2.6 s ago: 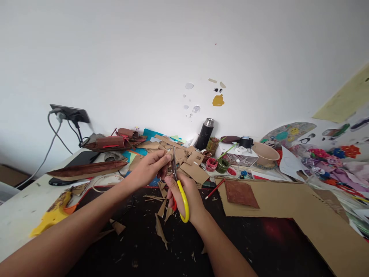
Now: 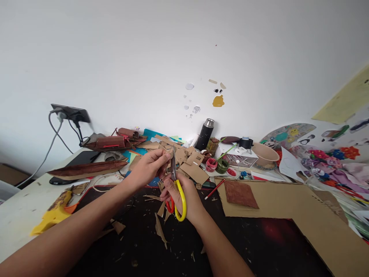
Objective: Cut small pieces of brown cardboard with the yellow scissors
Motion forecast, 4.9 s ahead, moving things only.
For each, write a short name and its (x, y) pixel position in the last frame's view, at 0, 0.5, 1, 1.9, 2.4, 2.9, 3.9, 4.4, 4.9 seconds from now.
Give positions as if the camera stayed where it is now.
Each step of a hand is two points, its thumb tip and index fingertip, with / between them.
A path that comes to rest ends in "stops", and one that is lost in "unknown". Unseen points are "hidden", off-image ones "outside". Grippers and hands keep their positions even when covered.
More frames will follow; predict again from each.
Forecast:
scissors with yellow and red handles: (176, 184) (174, 185) (173, 185) (174, 184) (191, 174) (190, 175) (180, 182) (175, 184) (176, 184)
small brown cardboard piece: (171, 152) (168, 151) (165, 148) (157, 141) (177, 165) (178, 165) (162, 144) (164, 146) (166, 151)
left hand: (174, 154)/(164, 166) (170, 152)/(162, 163) (169, 149)/(160, 159) (160, 141)/(153, 150) (179, 162)/(169, 174) (179, 164)/(170, 174) (166, 145)/(159, 155) (166, 147)/(156, 158) (168, 151)/(157, 163)
right hand: (161, 180)/(163, 182) (164, 179)/(161, 182) (163, 179)/(162, 182) (161, 180)/(162, 182) (180, 165)/(179, 171) (179, 167)/(180, 171) (167, 176)/(168, 180) (163, 180)/(162, 184) (164, 180)/(162, 183)

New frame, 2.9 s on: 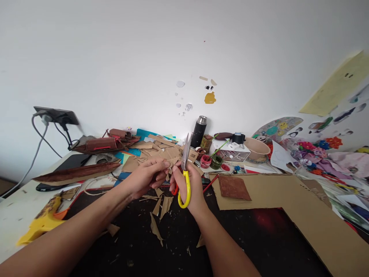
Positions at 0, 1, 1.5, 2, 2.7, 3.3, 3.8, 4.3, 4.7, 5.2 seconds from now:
scissors with yellow and red handles: (184, 172) (174, 180) (169, 182) (170, 182) (170, 181) (171, 181) (171, 183) (169, 183) (173, 180) (169, 183)
small brown cardboard piece: (171, 163) (154, 143) (156, 145) (158, 150) (159, 152) (159, 152) (159, 153) (158, 154) (164, 153) (162, 151)
left hand: (172, 162)/(163, 172) (158, 144)/(151, 155) (158, 146)/(148, 157) (160, 150)/(150, 162) (163, 153)/(151, 164) (163, 153)/(153, 164) (163, 155)/(151, 165) (162, 155)/(149, 163) (166, 153)/(161, 163) (165, 152)/(155, 165)
right hand: (172, 166)/(174, 169) (160, 174)/(162, 179) (157, 179)/(156, 183) (157, 179)/(156, 182) (154, 178)/(157, 184) (156, 177)/(162, 186) (157, 179)/(166, 188) (156, 180)/(163, 189) (161, 175)/(164, 183) (153, 184)/(156, 180)

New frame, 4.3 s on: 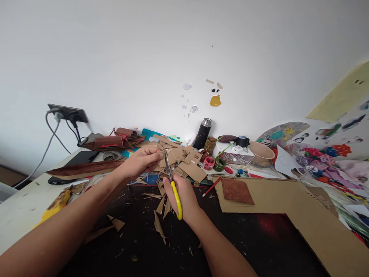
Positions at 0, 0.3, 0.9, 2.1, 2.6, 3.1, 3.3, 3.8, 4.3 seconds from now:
scissors with yellow and red handles: (172, 183) (177, 180) (172, 183) (175, 181) (175, 182) (173, 184) (174, 181) (185, 174) (189, 172)
small brown cardboard piece: (163, 154) (169, 153) (167, 151) (167, 155) (167, 157) (165, 156) (165, 152) (174, 168) (176, 168)
left hand: (168, 155)/(154, 162) (172, 153)/(166, 163) (170, 152)/(160, 165) (170, 156)/(161, 168) (171, 160)/(160, 167) (169, 157)/(157, 164) (167, 152)/(161, 164) (178, 170)/(165, 180) (177, 170)/(171, 174)
right hand: (160, 179)/(167, 188) (165, 175)/(168, 183) (158, 183)/(160, 180) (162, 177)/(169, 185) (164, 175)/(172, 187) (161, 177)/(168, 187) (161, 177)/(167, 186) (174, 166)/(175, 172) (178, 164)/(178, 170)

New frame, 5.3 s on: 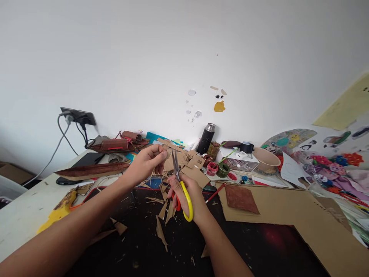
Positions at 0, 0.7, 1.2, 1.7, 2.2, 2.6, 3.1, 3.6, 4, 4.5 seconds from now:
scissors with yellow and red handles: (180, 185) (179, 185) (180, 186) (180, 186) (179, 186) (178, 187) (176, 189) (178, 186) (187, 180) (189, 178)
small brown cardboard piece: (168, 153) (171, 156) (171, 157) (171, 157) (170, 158) (167, 159) (165, 159) (169, 157) (171, 161) (179, 168)
left hand: (170, 152)/(163, 158) (174, 157)/(167, 164) (176, 158)/(168, 164) (176, 158)/(169, 165) (173, 159)/(166, 164) (171, 162)/(164, 165) (168, 164)/(160, 166) (172, 158)/(166, 165) (175, 161)/(167, 168) (182, 170)/(175, 177)
right hand: (169, 178)/(167, 183) (164, 181)/(165, 184) (164, 181)/(166, 186) (165, 179)/(170, 187) (165, 181)/(171, 188) (165, 182)/(170, 190) (165, 185)/(169, 194) (167, 180)/(171, 189) (176, 173)/(175, 179) (176, 173)/(178, 178)

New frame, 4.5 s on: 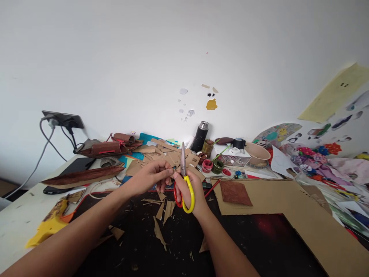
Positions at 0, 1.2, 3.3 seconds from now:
scissors with yellow and red handles: (184, 178) (174, 186) (175, 189)
small brown cardboard piece: (174, 168) (166, 155) (166, 158)
left hand: (177, 170)/(171, 178) (169, 155)/(163, 160) (172, 159)/(164, 163)
right hand: (171, 173)/(173, 179) (160, 187)/(161, 182) (159, 184)/(161, 187)

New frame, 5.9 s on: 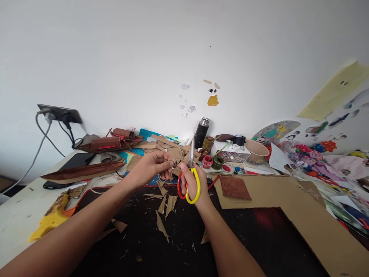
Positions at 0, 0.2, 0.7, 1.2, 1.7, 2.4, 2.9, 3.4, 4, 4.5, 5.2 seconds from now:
scissors with yellow and red handles: (191, 169) (191, 171) (190, 170) (190, 171) (184, 173) (176, 181) (177, 182) (177, 182) (178, 182) (177, 182) (205, 164)
small brown cardboard piece: (174, 163) (176, 167) (177, 167) (177, 167) (168, 152) (167, 149) (168, 154) (168, 155) (169, 156) (169, 156) (177, 165)
left hand: (178, 164)/(172, 166) (182, 169)/(175, 172) (182, 170)/(174, 171) (182, 170)/(176, 173) (172, 154)/(167, 156) (170, 149)/(164, 153) (174, 156)/(166, 158) (175, 156)/(167, 158) (174, 156)/(167, 159) (176, 157)/(168, 159) (180, 165)/(174, 166)
right hand: (181, 162)/(180, 169) (179, 163)/(179, 169) (179, 163)/(179, 169) (179, 164)/(178, 171) (175, 166)/(168, 172) (167, 178)/(161, 176) (164, 175)/(164, 180) (164, 175)/(165, 183) (163, 176)/(166, 183) (163, 177)/(167, 186) (200, 152)/(194, 162)

